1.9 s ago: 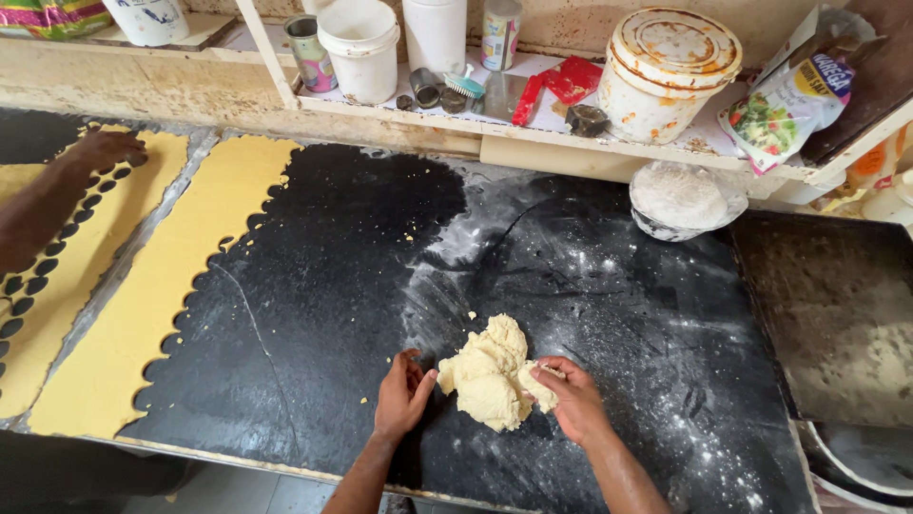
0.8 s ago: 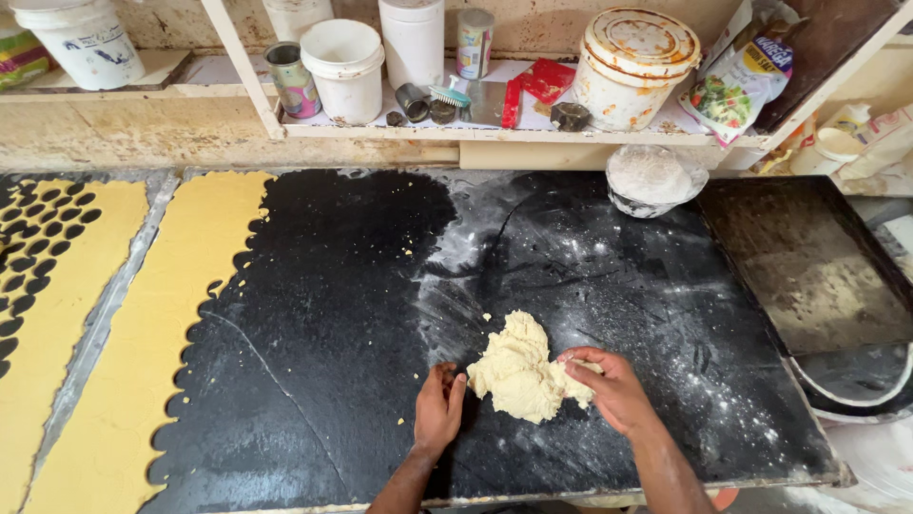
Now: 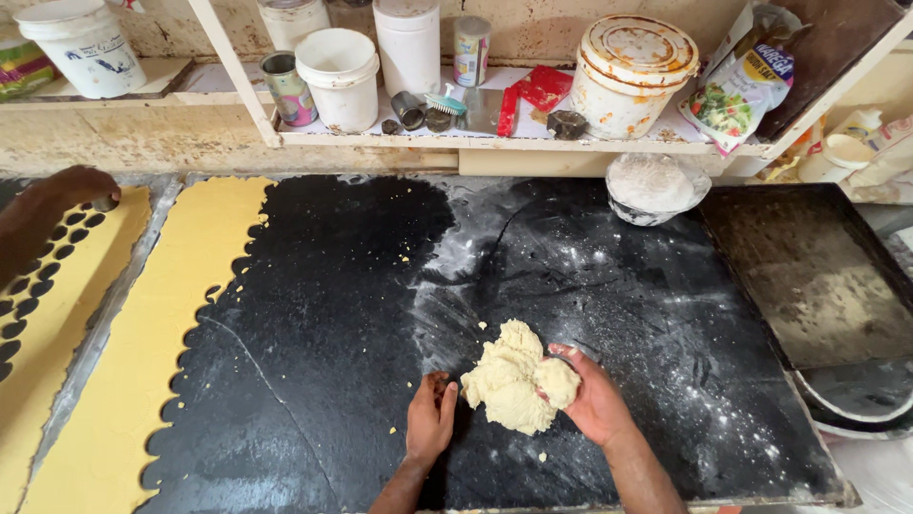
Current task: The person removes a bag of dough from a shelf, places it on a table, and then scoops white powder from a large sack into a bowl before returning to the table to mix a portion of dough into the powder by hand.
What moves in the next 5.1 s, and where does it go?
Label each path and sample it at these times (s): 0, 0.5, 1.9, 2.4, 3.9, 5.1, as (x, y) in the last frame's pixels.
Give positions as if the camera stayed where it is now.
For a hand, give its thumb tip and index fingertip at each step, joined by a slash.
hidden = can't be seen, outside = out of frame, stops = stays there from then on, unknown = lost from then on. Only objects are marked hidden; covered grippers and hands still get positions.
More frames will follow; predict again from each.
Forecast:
small piece of pale dough: (556, 381) (565, 365) (568, 372) (559, 355) (564, 362) (707, 293)
right hand: (575, 355)/(555, 353) (587, 342)/(562, 346) (553, 363)/(554, 353) (539, 365)/(545, 348) (575, 338)/(552, 344) (699, 288)/(705, 276)

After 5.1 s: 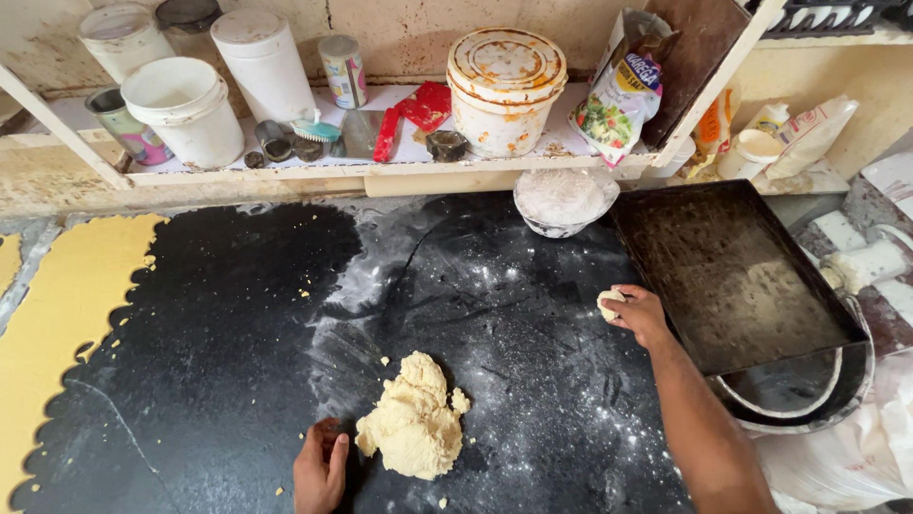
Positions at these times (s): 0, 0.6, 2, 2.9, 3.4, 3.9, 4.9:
left hand: (342, 435)/(336, 422) (342, 431)/(339, 416) (326, 445)/(328, 427) (439, 490)/(439, 464) outside outside outside
right hand: (601, 300)/(609, 286) (539, 386)/(546, 371) (405, 423)/(417, 415) (482, 513)/(511, 471) outside outside outside

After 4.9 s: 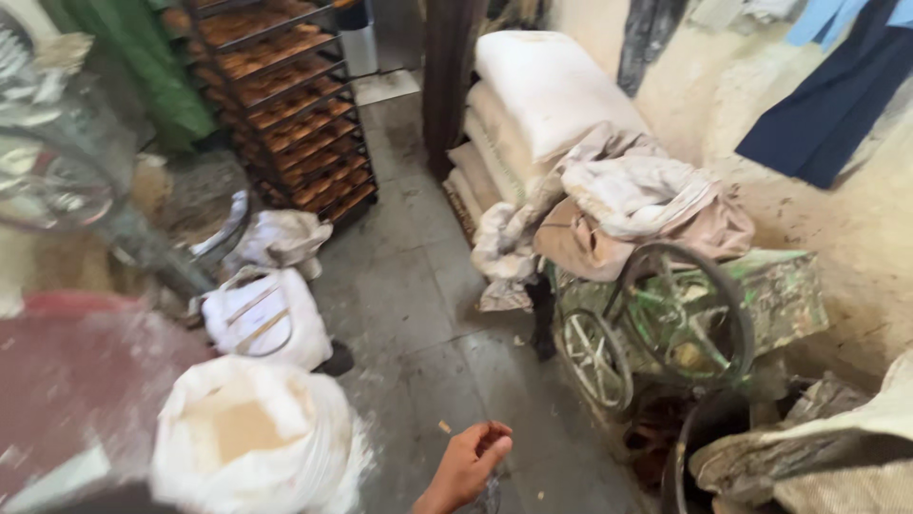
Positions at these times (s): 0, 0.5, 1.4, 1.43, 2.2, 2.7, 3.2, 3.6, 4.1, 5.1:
small white plastic scoop tub: hidden (636, 195) (633, 225) (635, 225) (678, 224) (642, 250) (609, 273) (628, 257) (671, 243) (736, 470)
open woven sack with rolled white rim: (639, 210) (639, 210) (617, 209) (621, 204) (648, 204) (662, 206) (659, 202) (639, 199) (626, 333) (626, 333)
left hand: (505, 442)/(507, 436) (508, 287)/(511, 297) (571, 180)/(563, 184) (571, 176)/(564, 174) (604, 178)/(603, 186) (618, 194)/(617, 199) (611, 191)/(611, 196) (586, 168)/(591, 150) (630, 160)/(651, 138) (682, 360)/(686, 396)
right hand: (555, 477)/(559, 478) (564, 275)/(569, 269) (637, 241)/(639, 219) (637, 245)/(640, 221) (671, 217)/(691, 206) (640, 243)/(653, 243) (608, 279)/(604, 274) (643, 269)/(648, 270) (684, 265)/(683, 271) (719, 505)/(721, 510)

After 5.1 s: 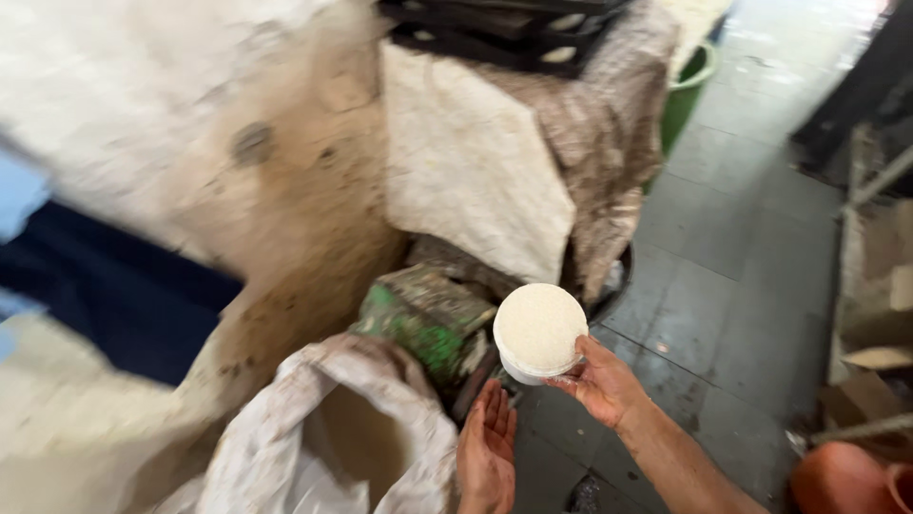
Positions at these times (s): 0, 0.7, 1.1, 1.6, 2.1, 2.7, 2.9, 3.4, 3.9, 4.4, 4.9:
small white plastic scoop tub: (541, 333) (719, 325) (824, 338) outside outside outside outside outside outside outside outside
left hand: (471, 400)/(487, 383) (641, 357)/(659, 370) (738, 348)/(757, 367) (886, 299)/(888, 322) outside outside outside outside outside outside outside
right hand: (578, 338)/(561, 335) (757, 346)/(744, 342) (868, 368)/(843, 366) outside outside outside outside outside outside outside outside

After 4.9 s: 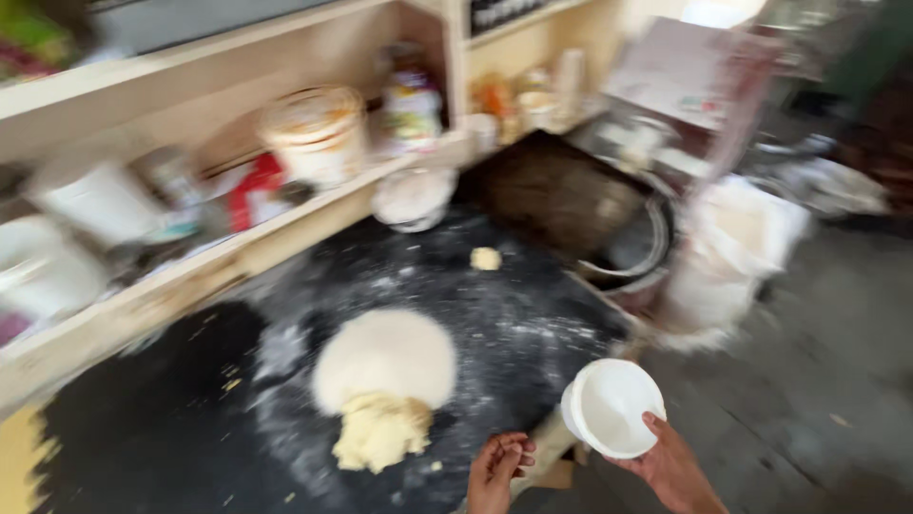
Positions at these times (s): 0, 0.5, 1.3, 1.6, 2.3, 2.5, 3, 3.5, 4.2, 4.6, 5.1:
small white plastic scoop tub: (613, 408) outside outside outside outside outside outside outside outside outside outside
left hand: (515, 446)/(520, 437) (806, 492)/(794, 464) outside outside outside outside outside outside outside outside outside
right hand: (649, 415)/(628, 401) outside outside outside outside outside outside outside outside outside outside

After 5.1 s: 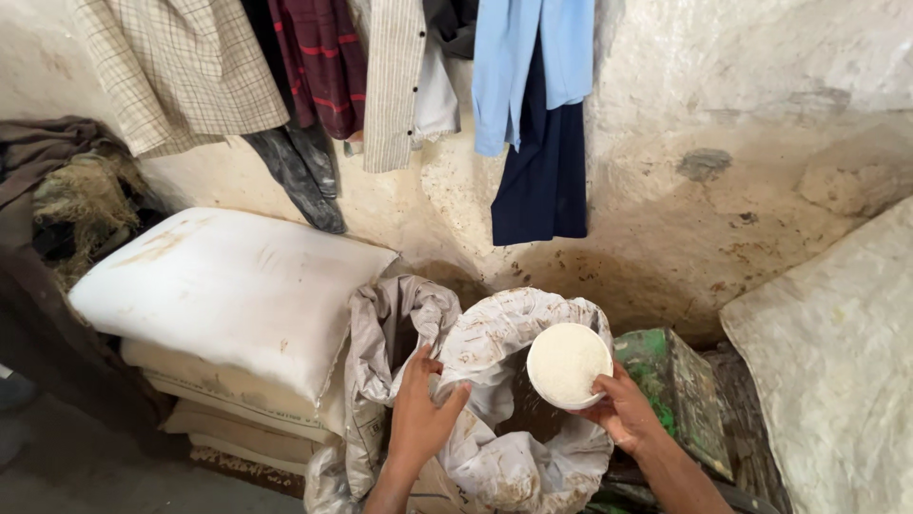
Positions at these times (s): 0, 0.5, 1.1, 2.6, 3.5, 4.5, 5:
small white plastic scoop tub: (569, 366) (595, 359) (601, 341) (591, 364) (602, 397) (564, 408) (655, 447)
left hand: (464, 388)/(426, 350) (469, 412)/(406, 357) (465, 414)/(436, 379) (472, 430)/(457, 389) (506, 450)/(486, 393) (488, 443)/(480, 418) (566, 480)/(561, 456)
right hand: (592, 383)/(591, 352) (606, 381)/(621, 335) (603, 372)/(620, 317) (607, 391)/(637, 358) (621, 435)/(656, 389) (594, 428)/(588, 404) (688, 483)/(689, 448)

